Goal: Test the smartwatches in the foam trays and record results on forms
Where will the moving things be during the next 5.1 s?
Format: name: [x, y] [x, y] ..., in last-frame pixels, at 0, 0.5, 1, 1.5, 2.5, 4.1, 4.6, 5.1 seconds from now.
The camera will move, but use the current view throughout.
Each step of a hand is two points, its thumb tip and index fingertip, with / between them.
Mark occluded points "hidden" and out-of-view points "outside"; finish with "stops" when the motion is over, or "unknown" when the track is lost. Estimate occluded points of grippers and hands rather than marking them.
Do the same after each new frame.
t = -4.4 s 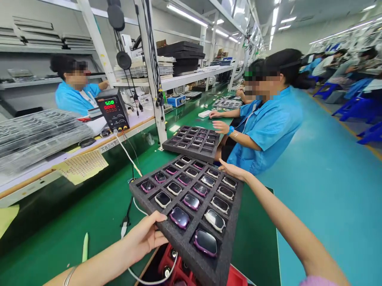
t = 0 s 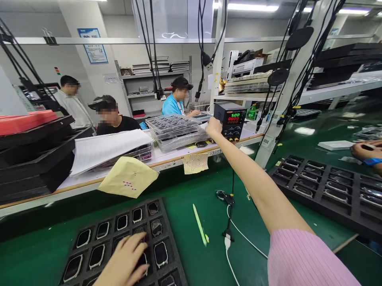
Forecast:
black foam tray of smartwatches: [119, 258] [118, 258] [112, 272] stops
white paper form: hidden [215, 121] [193, 236] [190, 217] [164, 265] [170, 261] [181, 202] [193, 222]
left hand: [144, 263]/[148, 247] [165, 283]/[180, 261] [158, 267]/[164, 263] [159, 233]/[162, 226] [146, 224]/[172, 232] [159, 245]/[164, 241] [189, 200]/[184, 201] [197, 254]/[187, 226]
right hand: [201, 122]/[204, 120] [229, 116]/[231, 117] [202, 238]/[199, 224] [200, 221]/[198, 224] outside/[185, 285] [185, 205]/[179, 197] unknown

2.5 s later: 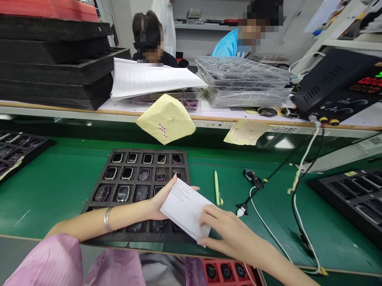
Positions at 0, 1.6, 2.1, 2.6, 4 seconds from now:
white paper form: [186, 208] [190, 208] [210, 170] [216, 190] [219, 193]
light green pen: [217, 188] [217, 188] hidden hidden [219, 176]
left hand: [177, 174]/[199, 189] [185, 193]/[189, 192] [224, 171]/[215, 169] [213, 213]/[210, 189] [208, 222]/[209, 204]
right hand: [200, 239]/[203, 231] [214, 172]/[209, 163] unknown

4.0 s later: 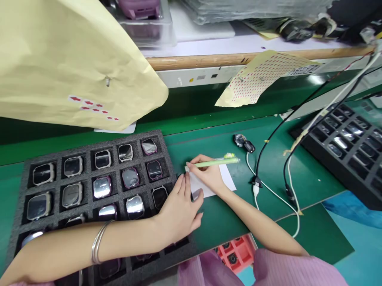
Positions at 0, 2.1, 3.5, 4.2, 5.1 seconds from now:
black foam tray of smartwatches: [98, 207] hidden [101, 255] [132, 218] [132, 218]
light green pen: [214, 162] [163, 167] stops
white charging cable with black puck: [266, 214] [266, 214] hidden outside outside
silver smartwatch: [43, 173] [43, 173] [43, 173] [42, 173] [71, 167]
right hand: [188, 162]/[191, 166] [210, 179]/[205, 165] unknown

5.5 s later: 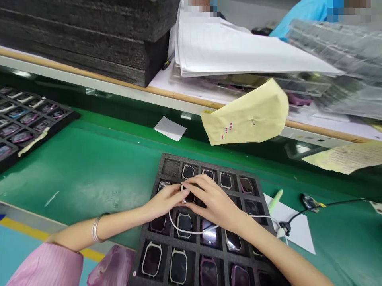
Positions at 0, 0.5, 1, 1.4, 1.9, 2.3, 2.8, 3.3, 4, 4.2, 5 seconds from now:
white charging cable with black puck: [194, 232] [189, 230] [186, 231] [186, 236] [188, 247] [191, 248] [188, 235] stops
silver smartwatch: [187, 193] [182, 195] [181, 198] [180, 197] [181, 206] [182, 217] [182, 201] [180, 200] [180, 202] stops
left hand: [190, 189]/[194, 190] [187, 201]/[189, 196] [185, 204]/[188, 199] [182, 201]/[185, 199] [181, 212]/[185, 210] [182, 223]/[187, 217] [186, 209]/[183, 204] [187, 204]/[182, 206] [185, 207]/[180, 209] [185, 207]/[181, 207] [184, 208]/[186, 205]
right hand: [188, 201]/[180, 187] [182, 205]/[179, 187] [179, 208]/[179, 188] [178, 210]/[176, 187] [187, 208]/[178, 196] [189, 220]/[178, 204] [181, 211]/[180, 185] [179, 206]/[177, 188] [179, 209]/[178, 190] [180, 208]/[177, 190] [184, 218]/[178, 193]

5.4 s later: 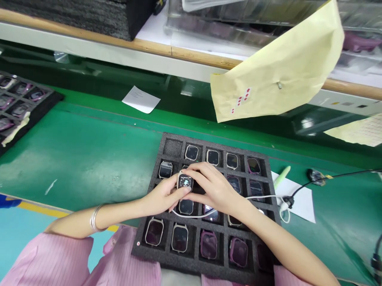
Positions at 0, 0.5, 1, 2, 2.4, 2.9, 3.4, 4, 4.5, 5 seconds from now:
white charging cable with black puck: [195, 217] [193, 219] [200, 222] [202, 220] [198, 211] [201, 208] [207, 211] [201, 215] [200, 231] [197, 230]
silver smartwatch: [186, 183] [174, 146] stops
silver smartwatch: [192, 153] [192, 152] [193, 152] [208, 170] [202, 181] [203, 193] [200, 219] [216, 193] [197, 191] [194, 198]
left hand: [191, 188]/[193, 180] [195, 195]/[194, 184] [207, 190]/[199, 184] [200, 188]/[201, 173] [198, 188]/[191, 169] [198, 196]/[191, 187] [197, 222]/[195, 181] [200, 211]/[198, 177] [204, 209]/[203, 191] [201, 204]/[191, 202]
right hand: [184, 196]/[181, 173] [174, 152]/[174, 140] [190, 158]/[194, 150] [205, 177]/[205, 165] [202, 185]/[199, 174] [206, 200]/[195, 183] [210, 238]/[194, 204] [228, 190]/[206, 185] [197, 198]/[191, 179] [193, 207]/[189, 184]

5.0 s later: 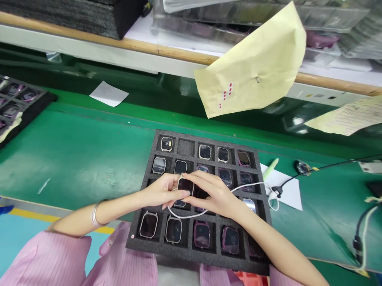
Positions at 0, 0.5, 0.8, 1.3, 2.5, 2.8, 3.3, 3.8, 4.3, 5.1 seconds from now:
white charging cable with black puck: [189, 217] [195, 219] [199, 216] [194, 217] [205, 219] [205, 217] [204, 212] [203, 212] [201, 214] [200, 218]
silver smartwatch: [186, 188] [192, 184] [195, 178] [192, 183] [190, 149] stops
silver smartwatch: [205, 151] [205, 151] [205, 151] [205, 151] [207, 152] [215, 150] [212, 169] [210, 189] [211, 198] [199, 183]
left hand: [192, 193]/[184, 193] [199, 190]/[191, 190] [204, 183]/[197, 182] [201, 187]/[196, 185] [214, 186]/[208, 177] [212, 186]/[209, 174] [209, 177]/[201, 170] [211, 193]/[199, 180] [211, 202]/[198, 178] [206, 207]/[206, 181]
right hand: [185, 197]/[181, 175] [191, 198]/[186, 174] [195, 191]/[190, 169] [192, 190]/[188, 171] [208, 159]/[208, 150] [212, 160]/[213, 151] [213, 173]/[211, 165] [218, 195]/[204, 187] [220, 209]/[203, 195] [204, 190]/[199, 176]

